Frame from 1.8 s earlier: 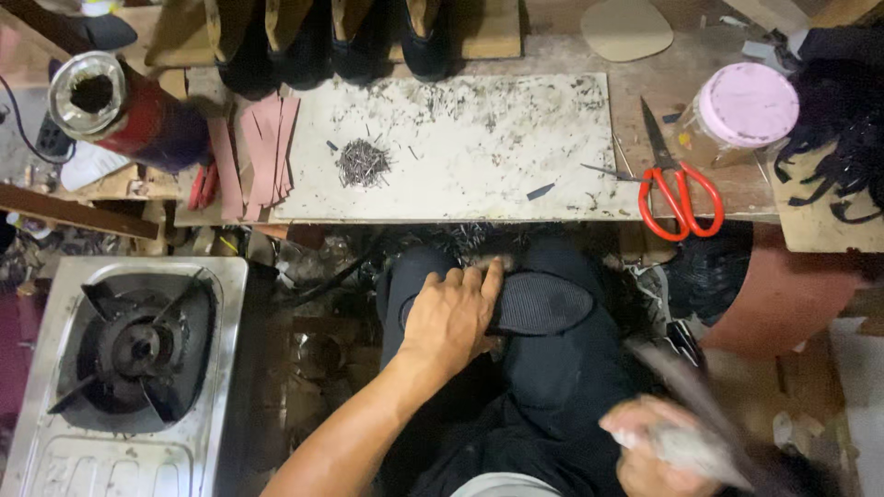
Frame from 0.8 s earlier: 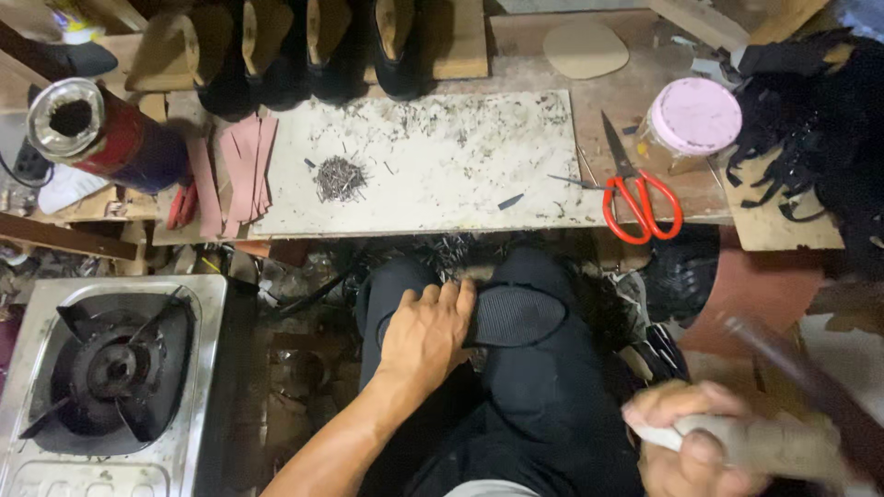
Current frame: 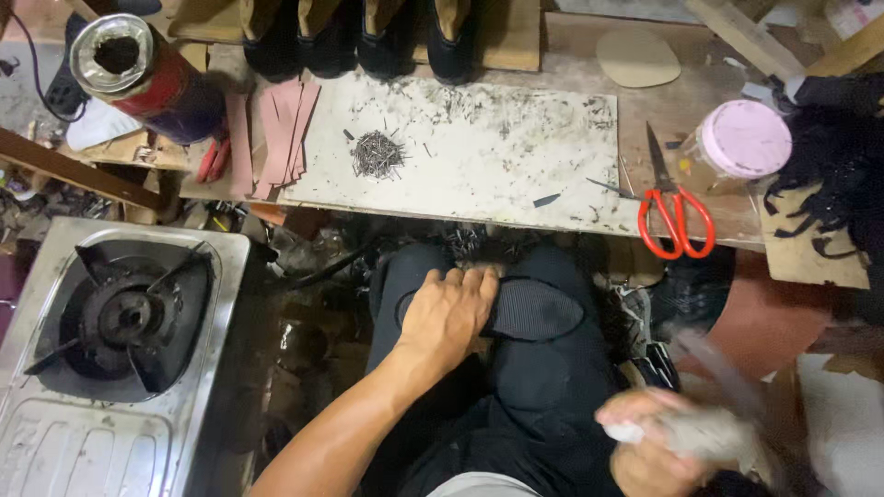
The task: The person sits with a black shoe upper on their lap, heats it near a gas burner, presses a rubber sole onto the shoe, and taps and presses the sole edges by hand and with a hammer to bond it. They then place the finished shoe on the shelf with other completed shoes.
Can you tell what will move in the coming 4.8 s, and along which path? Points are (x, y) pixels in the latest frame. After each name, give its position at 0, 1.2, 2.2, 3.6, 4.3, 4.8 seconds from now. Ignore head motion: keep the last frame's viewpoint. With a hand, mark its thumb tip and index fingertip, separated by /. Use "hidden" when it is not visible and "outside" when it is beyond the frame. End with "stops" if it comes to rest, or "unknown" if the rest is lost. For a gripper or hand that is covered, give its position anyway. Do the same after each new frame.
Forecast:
hammer with white wrapped handle: (704, 431) (615, 204) stops
black flat shoe on wooden last: (497, 308) (497, 367) (512, 427) (501, 402) (484, 409) (533, 404)
left hand: (473, 313)/(489, 267) (470, 378)/(477, 317) (463, 423)/(481, 325) (435, 354)/(454, 316) (426, 340)/(461, 315) (483, 329)/(503, 314)
right hand: (600, 392)/(601, 378) (541, 391)/(536, 304) (535, 478)/(515, 405) (519, 463)/(540, 398) outside/(513, 420) (570, 409)/(539, 390)

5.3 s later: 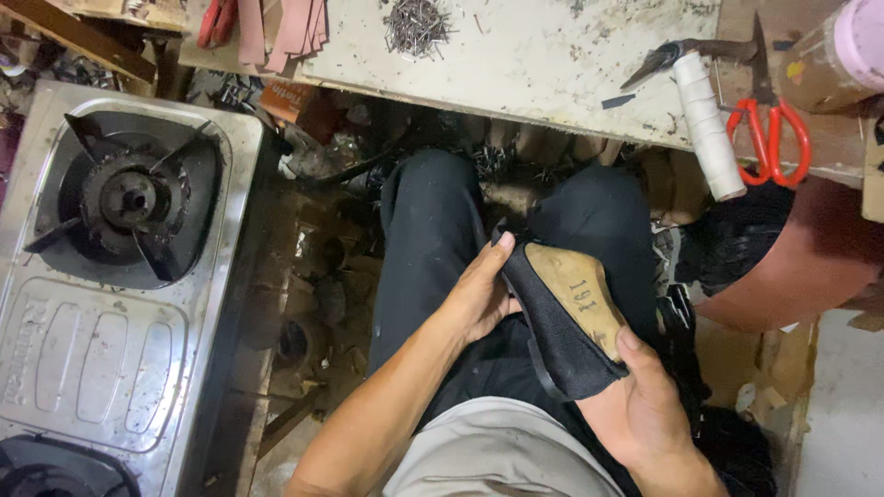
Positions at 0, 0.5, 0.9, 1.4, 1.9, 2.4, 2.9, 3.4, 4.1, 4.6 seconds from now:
black flat shoe on wooden last: (564, 315) (592, 307) (712, 156) outside outside outside outside stops
black shoe upper on wooden last: hidden hidden hidden hidden hidden hidden hidden hidden (478, 227) (544, 218)
left hand: (507, 236)/(531, 240) (553, 313)/(524, 217) (482, 211)/(463, 170) (440, 202)/(433, 177) (441, 187)/(435, 166) (450, 173)/(440, 152) (451, 179)/(446, 161) (460, 177)/(453, 153) (469, 251)/(476, 187) (548, 247)/(514, 195)
right hand: (623, 330)/(575, 298) (645, 364)/(632, 291) (736, 285)/(791, 181) (674, 68)/outside outside unknown

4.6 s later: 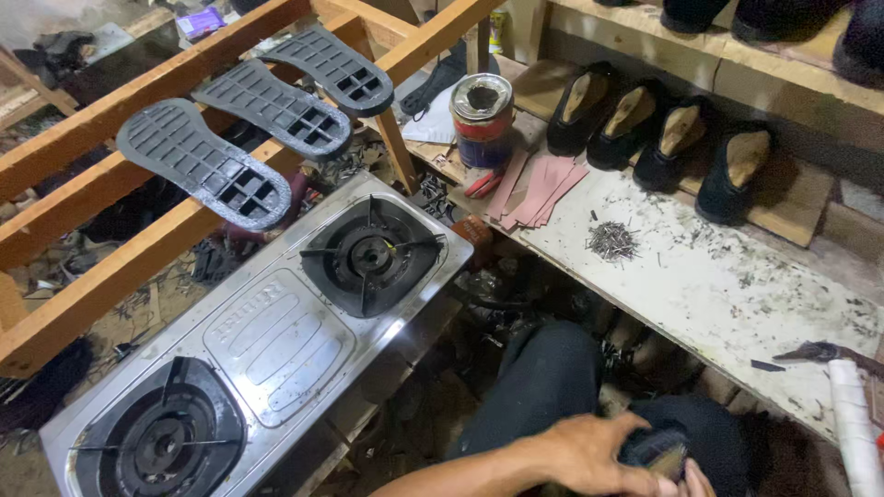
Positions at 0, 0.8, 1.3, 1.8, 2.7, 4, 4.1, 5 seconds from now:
black shoe upper on wooden last: (660, 458) outside outside outside outside outside outside outside
black rubber sole: (202, 163) (202, 163) (252, 285) outside outside outside outside outside
left hand: (660, 489)/(633, 420) (419, 312)/(395, 256) (333, 329)/(371, 297) outside outside (624, 454)/(636, 426) (606, 444)/(640, 440) (615, 470)/(658, 468)
right hand: (642, 466)/(681, 436) outside outside outside outside outside outside outside

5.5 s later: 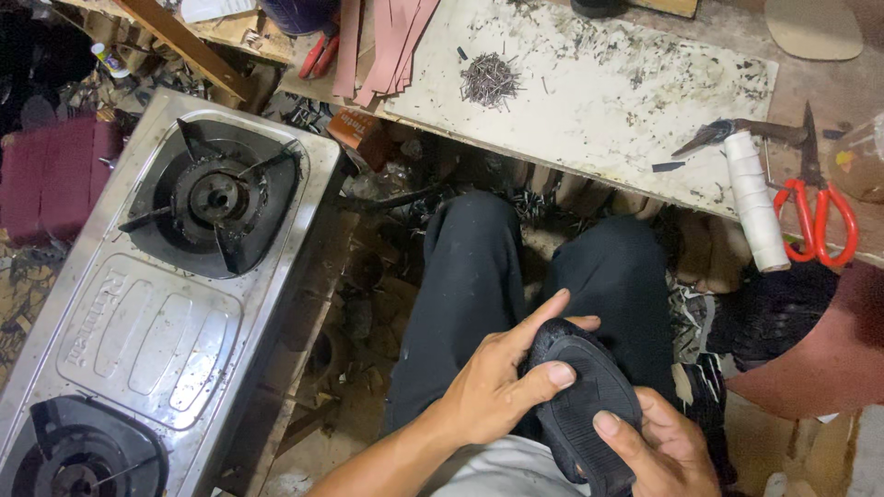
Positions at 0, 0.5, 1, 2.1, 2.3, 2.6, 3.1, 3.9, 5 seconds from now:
black shoe upper on wooden last: (580, 400) (579, 409) (552, 416) (507, 418) (507, 425) (500, 428) (504, 438) (565, 330) (587, 323)
black rubber sole: (587, 417) (586, 427) (555, 441) (513, 449) (506, 454) (495, 457) (493, 469) (582, 376) (577, 353)
left hand: (566, 371)/(567, 293) (552, 379)/(555, 306) (521, 404)/(526, 341) (494, 430)/(495, 382) (489, 427)/(490, 396) (457, 429)/(467, 398) (463, 446)/(466, 420) (533, 403)/(524, 358) (585, 313)/(572, 290)
right hand: (606, 422)/(594, 402) (598, 431)/(593, 412) (558, 455)/(557, 431) (525, 449)/(534, 446) (518, 458)/(530, 455) (529, 469)/(532, 466) (530, 473)/(535, 481) (623, 363)/(633, 321) (596, 340)/(611, 322)

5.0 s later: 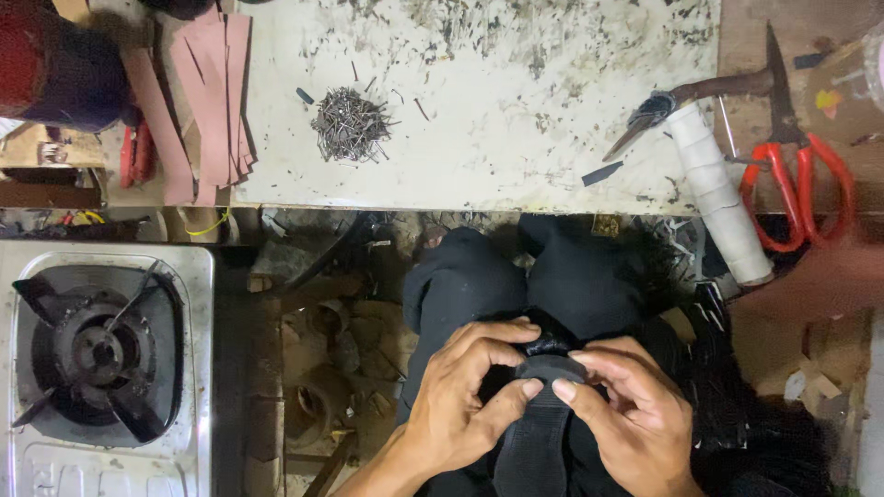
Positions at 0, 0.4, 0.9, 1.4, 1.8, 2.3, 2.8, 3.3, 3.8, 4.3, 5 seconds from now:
black shoe upper on wooden last: (546, 380) (544, 376) (553, 441) outside outside outside outside outside (455, 493) (463, 495) outside
black rubber sole: (539, 428) (540, 432) (547, 486) outside outside outside outside outside outside outside outside
left hand: (536, 388)/(514, 363) (534, 389)/(539, 321) (569, 466)/(559, 419) outside outside outside/(454, 489) outside outside outside outside outside/(452, 496)
right hand: (563, 386)/(575, 361) (573, 381)/(578, 350) (584, 445)/(601, 409) outside outside outside outside outside outside outside outside/(532, 488)

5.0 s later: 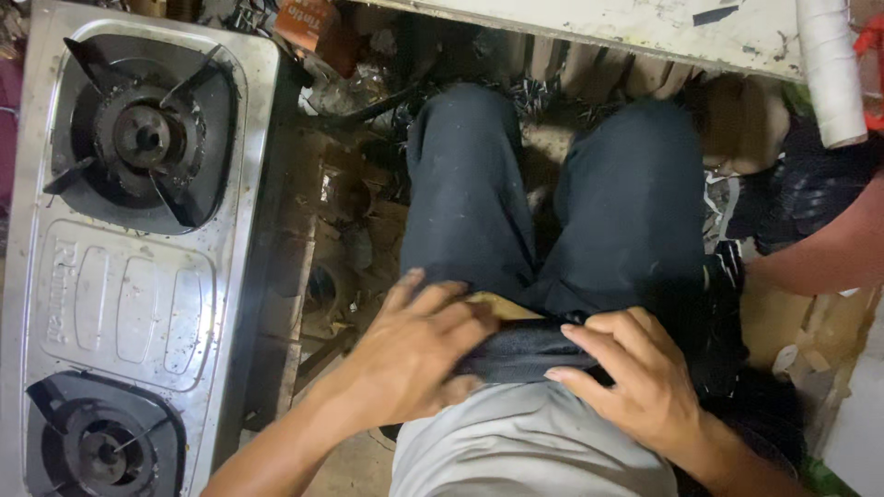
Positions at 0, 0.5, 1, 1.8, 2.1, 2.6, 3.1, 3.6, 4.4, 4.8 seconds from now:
black shoe upper on wooden last: (518, 338) (536, 337) (543, 341) (543, 353) (536, 352) (525, 350) (536, 356) (529, 363) (528, 369) (578, 327)
black rubber sole: (518, 370) (535, 365) (545, 366) (548, 376) (564, 381) (565, 379) (569, 386) (582, 399) (570, 411) (581, 332)
left hand: (468, 386)/(488, 328) (517, 371)/(552, 313) (519, 364)/(550, 310) (517, 376)/(579, 316) (558, 387)/(599, 319) (556, 381)/(589, 318) (560, 400)/(593, 343) (574, 403)/(603, 350) (563, 417)/(594, 371) (560, 280)/(585, 221)
right hand: (551, 375)/(569, 332) (551, 372)/(578, 360) (553, 348)/(582, 337) (581, 377)/(600, 346) (579, 371)/(604, 367) (575, 359)/(596, 347) (591, 389)/(611, 359) (587, 398)/(607, 388) (589, 414)/(606, 383) (741, 327)/(664, 232)

